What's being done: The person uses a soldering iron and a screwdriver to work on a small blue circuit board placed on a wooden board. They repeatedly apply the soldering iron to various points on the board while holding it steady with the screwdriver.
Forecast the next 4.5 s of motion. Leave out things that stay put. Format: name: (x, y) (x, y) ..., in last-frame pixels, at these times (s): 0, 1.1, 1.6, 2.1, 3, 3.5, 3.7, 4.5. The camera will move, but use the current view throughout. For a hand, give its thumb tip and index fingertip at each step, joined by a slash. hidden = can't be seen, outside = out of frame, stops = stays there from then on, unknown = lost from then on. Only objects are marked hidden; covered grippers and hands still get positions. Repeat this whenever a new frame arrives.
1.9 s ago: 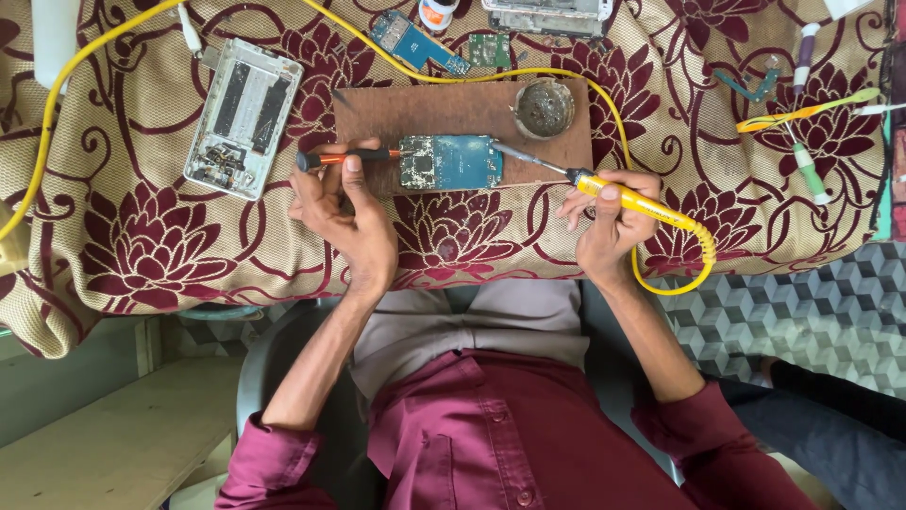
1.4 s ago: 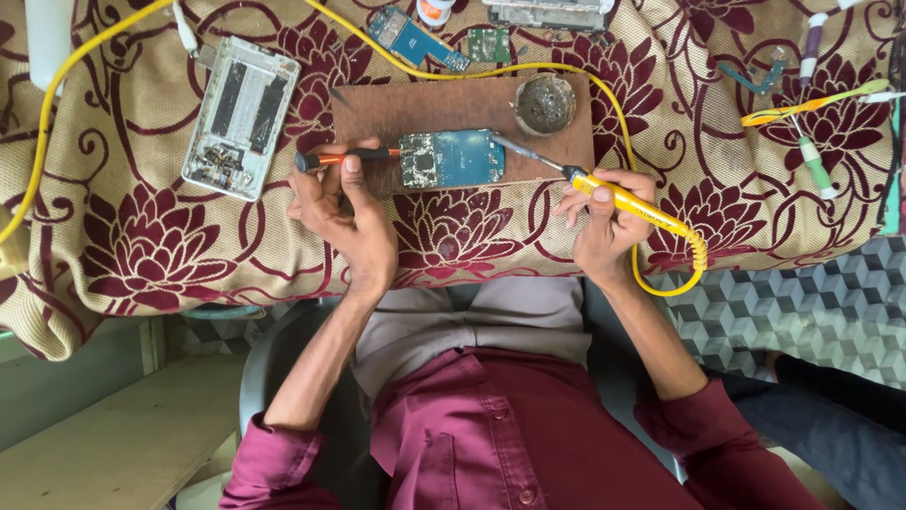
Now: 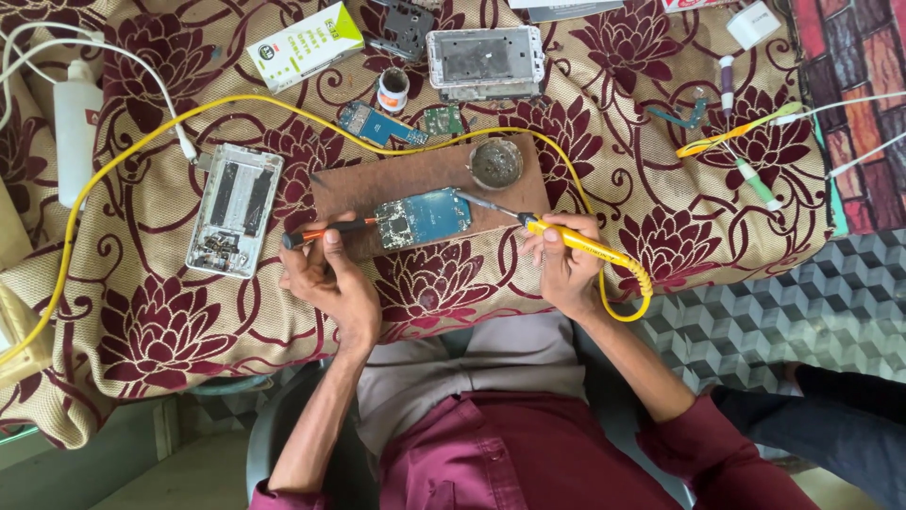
yellow soldering iron: (549, 231) (552, 242) (553, 238) (551, 241) (523, 229) (507, 235) (498, 225) (482, 163)
orange and black screwdriver: (328, 231) hidden hidden hidden (322, 214) stops
left hand: (328, 231)/(321, 225) (385, 367)/(385, 361) (371, 408)/(378, 402) (314, 380)/(335, 370) (330, 214)/(335, 202) stops
right hand: (549, 232)/(548, 221) (548, 243)/(551, 233) (552, 242)/(556, 227) (552, 252)/(560, 231) (534, 228)/(522, 220) (511, 228)/(505, 227) (498, 217)/(498, 220) (463, 165)/(473, 175)

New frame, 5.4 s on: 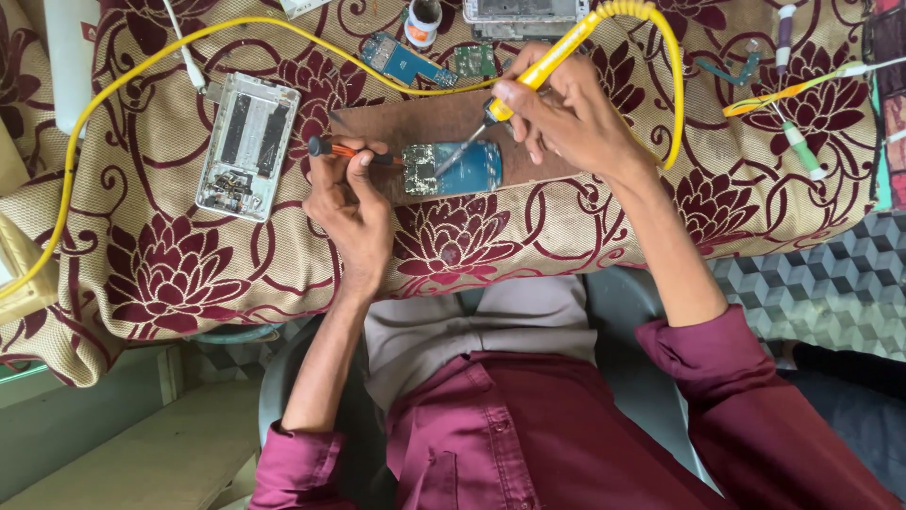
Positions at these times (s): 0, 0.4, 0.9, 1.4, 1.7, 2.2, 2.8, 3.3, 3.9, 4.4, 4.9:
yellow soldering iron: (521, 86) (539, 127) (527, 168) (515, 223) (517, 219) (505, 235) (510, 225) (570, 198) (652, 173) (651, 183) (667, 181)
orange and black screwdriver: (348, 153) (353, 154) (351, 154) (354, 151) (353, 151) (348, 154) (357, 153) (326, 157) (328, 181) (368, 237) (361, 168)
blue rectangular circuit board: (452, 167) (453, 177) (438, 181) (437, 181) (437, 181) (432, 182) (437, 180) (436, 178) (406, 182) (405, 179) (443, 144)
left hand: (357, 151)/(363, 141) (358, 155)/(362, 142) (355, 156)/(356, 143) (359, 152)/(363, 145) (359, 152)/(361, 140) (356, 154)/(355, 141) (364, 152)/(366, 142) (325, 157)/(321, 146) (336, 179)/(336, 169) (378, 227)/(388, 235) (367, 164)/(364, 154)
right hand: (501, 89)/(507, 101) (526, 120)/(526, 135) (514, 171)/(511, 162) (484, 215)/(495, 202) (492, 212)/(499, 196) (476, 226)/(489, 214) (486, 220)/(497, 209) (582, 184)/(555, 193) (678, 155)/(646, 164) (679, 164)/(644, 174) (703, 167)/(658, 171)

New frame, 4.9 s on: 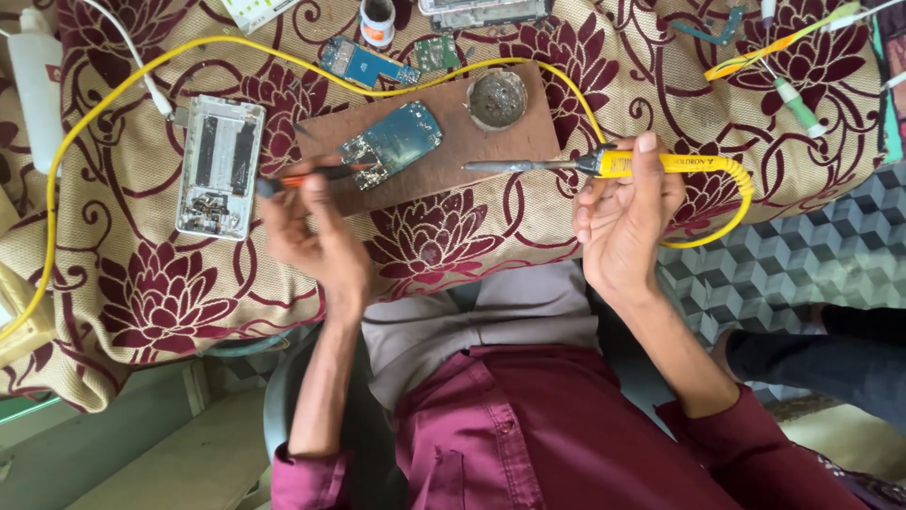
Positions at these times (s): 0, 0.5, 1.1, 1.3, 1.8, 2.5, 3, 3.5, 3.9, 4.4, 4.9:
yellow soldering iron: (623, 163) (585, 167) (588, 172) (587, 171) (589, 167) (598, 163) (597, 165) (595, 166) (594, 172) (594, 156) (592, 130)
orange and black screwdriver: (309, 177) (303, 156) (344, 90) (364, 95) (313, 154) (315, 162) (315, 165) (314, 171) (315, 165) stops
blue rectangular circuit board: (391, 144) (411, 148) (413, 133) (417, 144) (419, 152) stops
left hand: (313, 173)/(311, 162) (293, 152)/(301, 146) (349, 90)/(357, 81) (371, 93)/(374, 80) (319, 156)/(319, 143) (321, 164)/(323, 156) (323, 166)/(326, 155) (325, 164)/(332, 161) (324, 160)/(331, 155) (329, 159)/(336, 156) (332, 162)/(336, 154)
right hand: (657, 145)/(614, 153) (604, 158)/(579, 159) (607, 168)/(589, 160) (606, 162)/(587, 157) (614, 158)/(589, 157) (618, 154)/(593, 153) (617, 149)/(588, 157) (610, 153)/(582, 162) (605, 150)/(592, 166) (556, 128)/(580, 150) (582, 108)/(581, 130)

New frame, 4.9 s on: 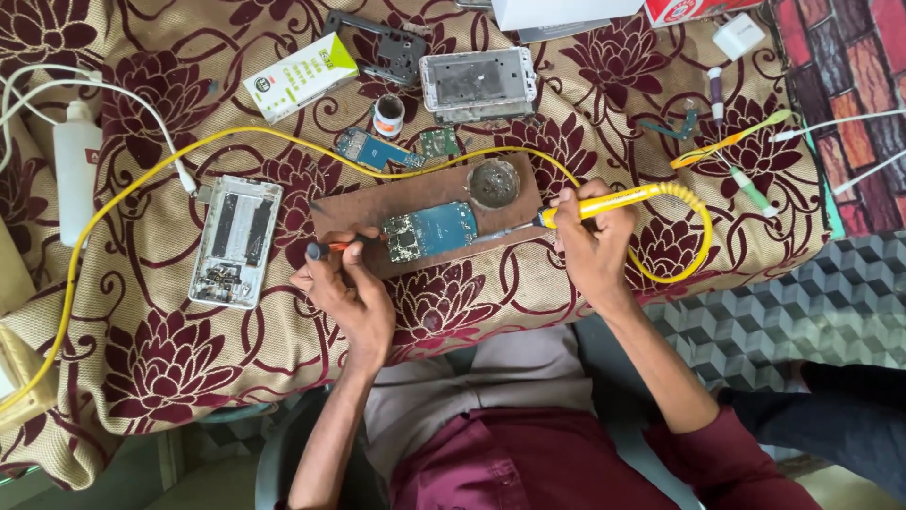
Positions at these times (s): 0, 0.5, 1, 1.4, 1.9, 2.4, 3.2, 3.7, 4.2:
yellow soldering iron: (569, 213) (562, 236) (569, 255) (593, 222) (565, 238) (528, 273) (501, 226) (493, 204) (508, 206)
right hand: (560, 195)/(560, 213) (542, 215)/(561, 242) (598, 232)/(575, 253) (626, 204)/(599, 213) (587, 231)/(571, 231) (537, 273)/(535, 264) (484, 215)/(502, 227) (479, 209)/(488, 215) (499, 191)/(507, 217)

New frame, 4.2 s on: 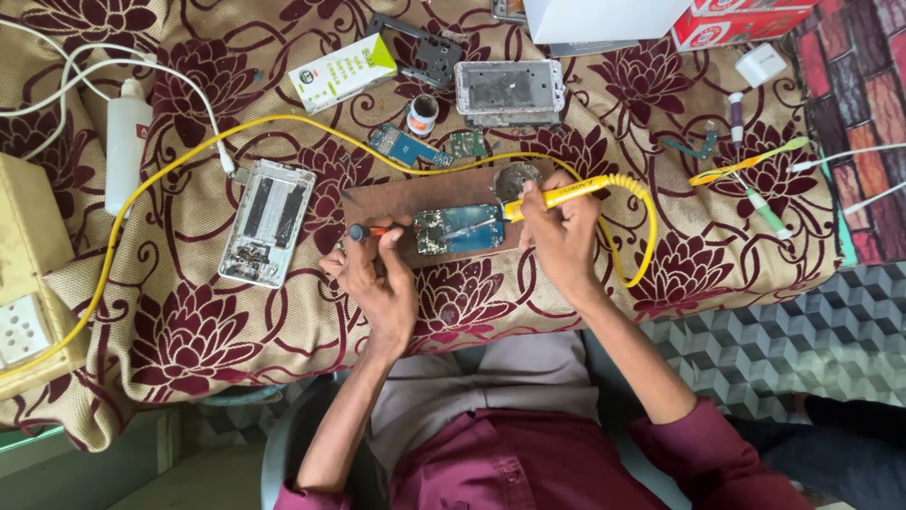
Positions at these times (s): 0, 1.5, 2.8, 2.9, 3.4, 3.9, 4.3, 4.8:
yellow soldering iron: (535, 204) (580, 281) (582, 238) (584, 236) (580, 238) (581, 241) (581, 250) (573, 259)
orange and black screwdriver: (379, 231) (363, 235) stops
left hand: (384, 234)/(392, 220) (370, 236)/(376, 230) stops
right hand: (528, 189)/(533, 215) (574, 280)/(583, 270) (594, 220)/(589, 239) (593, 218)/(589, 239) (594, 223)/(587, 236) (596, 230)/(587, 238) (595, 239)/(593, 247) (580, 253)/(585, 258)

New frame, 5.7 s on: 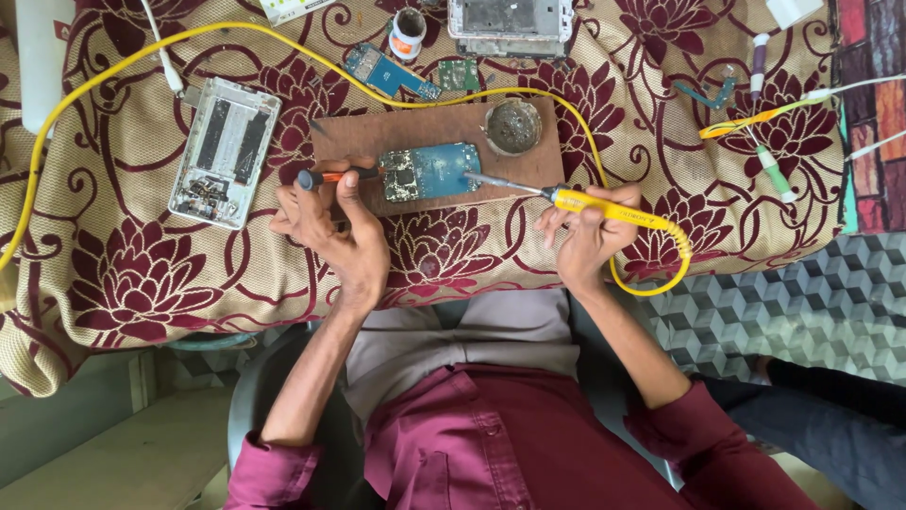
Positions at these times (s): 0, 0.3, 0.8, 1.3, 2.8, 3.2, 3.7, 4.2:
yellow soldering iron: (580, 203) (576, 213) (592, 182) (592, 189) (594, 216) (581, 220) (587, 212) (578, 215)
left hand: (353, 174)/(361, 173) (352, 176)/(358, 173) (356, 178)/(361, 173) (355, 177)/(355, 173) (351, 179)/(346, 182) (353, 177)/(349, 183) (348, 176)/(343, 179) (351, 174)/(353, 178)
right hand: (595, 209)/(593, 199) (576, 214)/(590, 207) (608, 167)/(600, 182) (605, 171)/(601, 191) (583, 214)/(597, 208) (574, 221)/(583, 211) (583, 209)/(590, 205) (573, 216)/(582, 209)

